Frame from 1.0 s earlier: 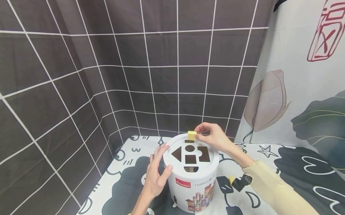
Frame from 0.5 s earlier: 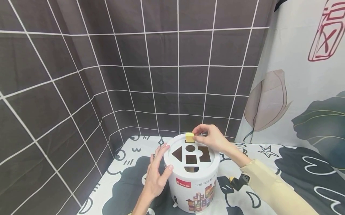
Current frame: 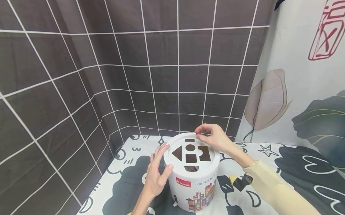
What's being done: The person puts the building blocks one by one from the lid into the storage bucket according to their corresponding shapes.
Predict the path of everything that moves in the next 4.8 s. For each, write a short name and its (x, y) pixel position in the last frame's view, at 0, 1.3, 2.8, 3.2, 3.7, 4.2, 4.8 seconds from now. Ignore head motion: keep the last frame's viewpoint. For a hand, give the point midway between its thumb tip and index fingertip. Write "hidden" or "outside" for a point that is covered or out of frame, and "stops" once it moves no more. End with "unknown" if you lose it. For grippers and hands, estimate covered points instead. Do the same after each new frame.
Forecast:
right hand: (199, 136) (242, 154) (245, 178) (242, 179) (240, 178) (238, 180) (238, 181)

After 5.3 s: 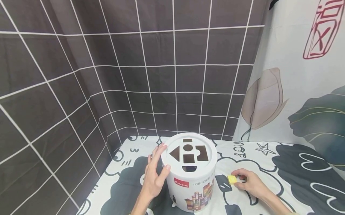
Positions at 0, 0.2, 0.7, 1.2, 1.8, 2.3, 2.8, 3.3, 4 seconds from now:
yellow cube block: (232, 179) (232, 179) (234, 175) (236, 167) (237, 159) (235, 151) (226, 146) (213, 143) (194, 148)
right hand: (235, 181) (235, 181) (237, 177) (239, 168) (241, 162) (238, 154) (230, 149) (217, 145) (199, 151)

